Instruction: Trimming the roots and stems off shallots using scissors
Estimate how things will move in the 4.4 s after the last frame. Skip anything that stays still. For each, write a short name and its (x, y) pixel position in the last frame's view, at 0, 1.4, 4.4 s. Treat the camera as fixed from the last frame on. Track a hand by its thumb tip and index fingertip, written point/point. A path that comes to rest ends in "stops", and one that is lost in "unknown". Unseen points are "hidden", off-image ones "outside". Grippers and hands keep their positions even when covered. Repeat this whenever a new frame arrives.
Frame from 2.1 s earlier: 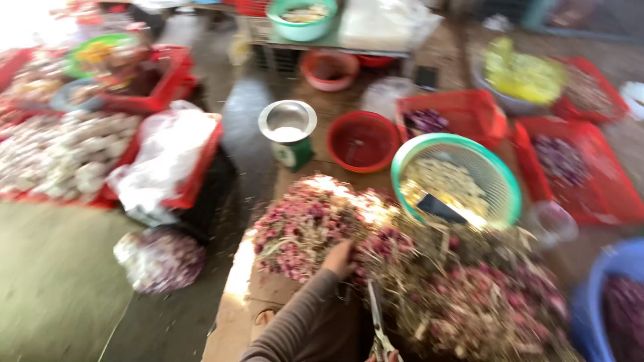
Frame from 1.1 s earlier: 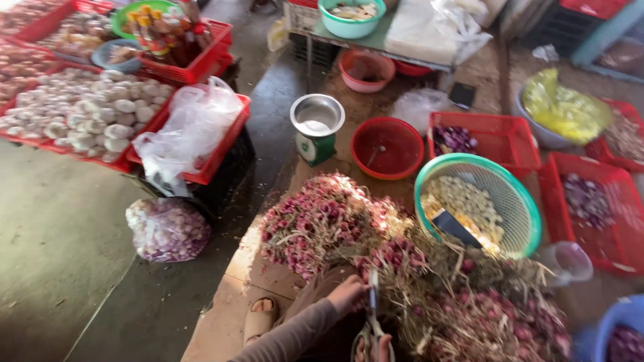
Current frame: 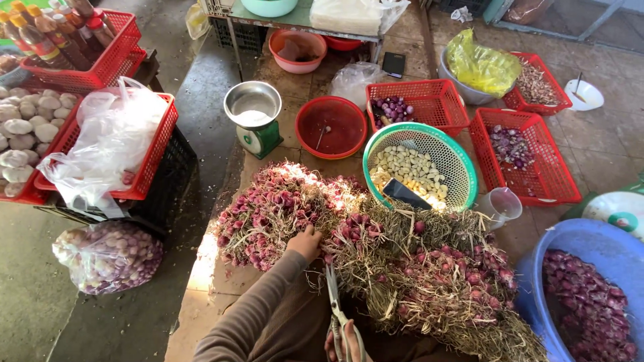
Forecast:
left hand: (315, 249)/(317, 241) (323, 272)/(322, 259) (315, 253)/(322, 254)

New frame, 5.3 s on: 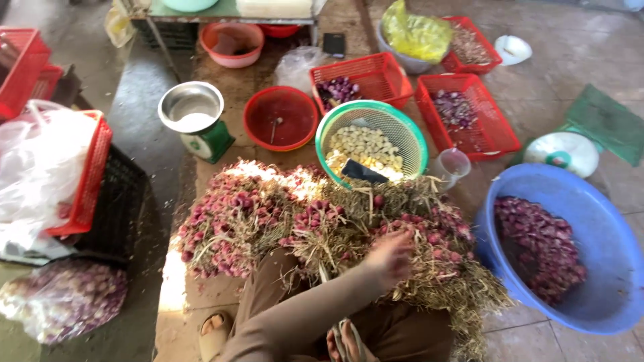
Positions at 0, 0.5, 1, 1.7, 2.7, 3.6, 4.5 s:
large metal scissors: (339, 324) (342, 313) (344, 304) (319, 303) (320, 297) (315, 289) (316, 295)
handful of red shallots: hidden hidden (314, 232) (275, 251) (290, 238) (271, 285) (277, 291)
left hand: (409, 231)/(414, 244) (361, 190)/(356, 174) (320, 238)/(313, 224) (285, 242)/(280, 242) (287, 248)/(288, 239) (275, 271)/(282, 266) (284, 277)/(287, 275)

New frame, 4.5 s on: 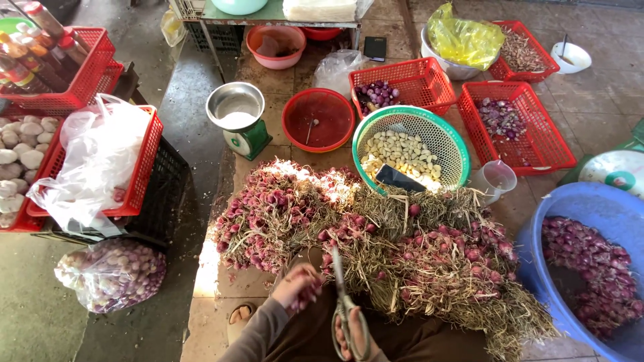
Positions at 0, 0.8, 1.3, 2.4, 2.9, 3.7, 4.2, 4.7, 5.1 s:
large metal scissors: (343, 300) (334, 303) (356, 287) (343, 291) (364, 327) (370, 315) (349, 304) (332, 288) (337, 292)
handful of red shallots: (306, 292) (304, 259) (309, 263) (317, 279) (438, 247) hidden hidden hidden hidden
left hand: (314, 278)/(317, 277) (313, 260)/(310, 258) (308, 242)/(323, 253) (329, 278)/(328, 273) (451, 230)/(453, 223) (367, 227)/(365, 219) (332, 230)/(321, 231) (318, 246)/(319, 250) (322, 243)/(324, 249)
right hand: (358, 308)/(336, 324) (344, 308)/(330, 329) (375, 302)/(344, 314) (354, 292)/(337, 313) (380, 315)/(352, 329) (388, 329)/(360, 328) (364, 308)/(337, 339) (345, 290)/(326, 311) (353, 300)/(320, 312)

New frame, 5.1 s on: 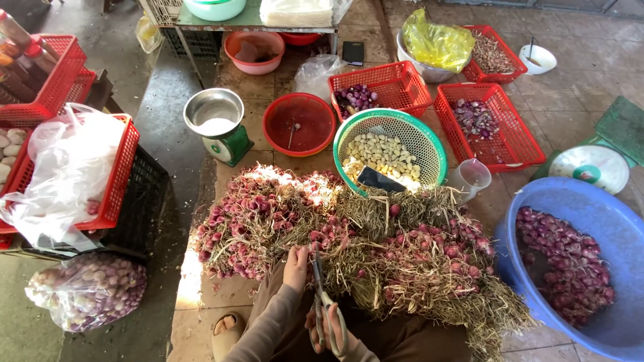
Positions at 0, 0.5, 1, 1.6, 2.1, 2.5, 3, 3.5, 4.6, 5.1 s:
large metal scissors: (322, 297) (339, 277) (330, 299) (332, 291) (342, 303) (332, 309) (327, 299) (343, 310) (341, 316) (344, 323)
handful of red shallots: (305, 263) (288, 258) (312, 235) (293, 273) (311, 249) (299, 246) (293, 281) (257, 264) hidden hidden
left hand: (306, 248)/(308, 254) (291, 241)/(290, 246) (315, 241)/(314, 234) (296, 258)/(309, 259) (315, 256)/(320, 246) (309, 256)/(306, 239) (295, 270)/(306, 266) (256, 241)/(263, 249) (229, 251)/(231, 252) (321, 250)/(326, 243)
right hand: (338, 304)/(306, 318) (362, 291)/(326, 301) (346, 303)/(318, 327) (349, 292)/(324, 315) (362, 310)/(330, 330) (352, 312)/(324, 336) (346, 301)/(320, 323) (361, 316)/(334, 337) (359, 318)/(332, 344) (356, 330)/(336, 349)

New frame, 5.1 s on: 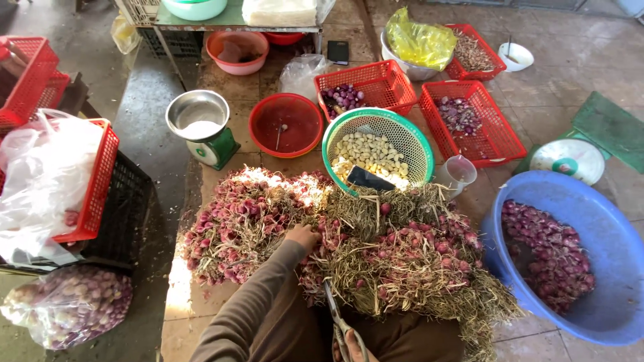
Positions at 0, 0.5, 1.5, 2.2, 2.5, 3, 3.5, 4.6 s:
large metal scissors: (339, 322) (343, 317) (342, 295) (331, 307) (325, 297) (355, 323) (356, 307) (398, 321)
bundle of shallots with dry stems: (335, 253) (335, 253) (335, 253) (335, 253) (335, 253) (335, 253) (335, 253) (334, 209)
handful of red shallots: hidden (314, 246) (292, 262) (302, 250) (302, 267) (381, 251) hidden hidden
left hand: (313, 251)/(319, 244) (308, 255)/(318, 250) (305, 247)/(302, 257) (311, 254)/(309, 248) (312, 269)/(312, 264) (384, 229)/(392, 230) (431, 213)/(433, 203) (317, 216)/(317, 218)
right hand: (351, 328)/(333, 348) (364, 328)/(335, 348) (365, 303)/(331, 320) (346, 309)/(323, 336) (341, 298)/(321, 322) (367, 316)/(338, 332) (378, 324)/(344, 327) (419, 344)/(378, 345)

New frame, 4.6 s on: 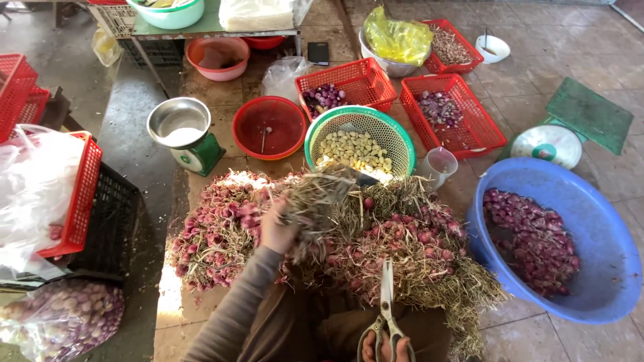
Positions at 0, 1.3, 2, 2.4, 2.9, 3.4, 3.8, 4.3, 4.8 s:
large metal scissors: (386, 314) (326, 297) (315, 284) (317, 288) (317, 299) (312, 291) (343, 302) (328, 309) (326, 289)
bundle of shallots with dry stems: (314, 206) (333, 240) stops
handful of red shallots: hidden (296, 242) (299, 271) (298, 269) (281, 259) (282, 262) (313, 245) (288, 249) (276, 260)
left hand: (299, 215)/(298, 216) (300, 246)/(299, 246) (304, 267)/(305, 270) (303, 268)/(300, 272) (286, 260)/(286, 254) (283, 268)/(285, 258) (319, 241)/(320, 240) (301, 248)/(297, 251) (278, 248)/(282, 240)
right hand: (408, 335)/(369, 338) (343, 298)/(313, 321) (335, 281)/(305, 307) (331, 283)/(307, 309) (324, 305)/(310, 319) (329, 287)/(309, 315) (359, 311)/(333, 330) (348, 310)/(321, 335) (348, 295)/(319, 315)

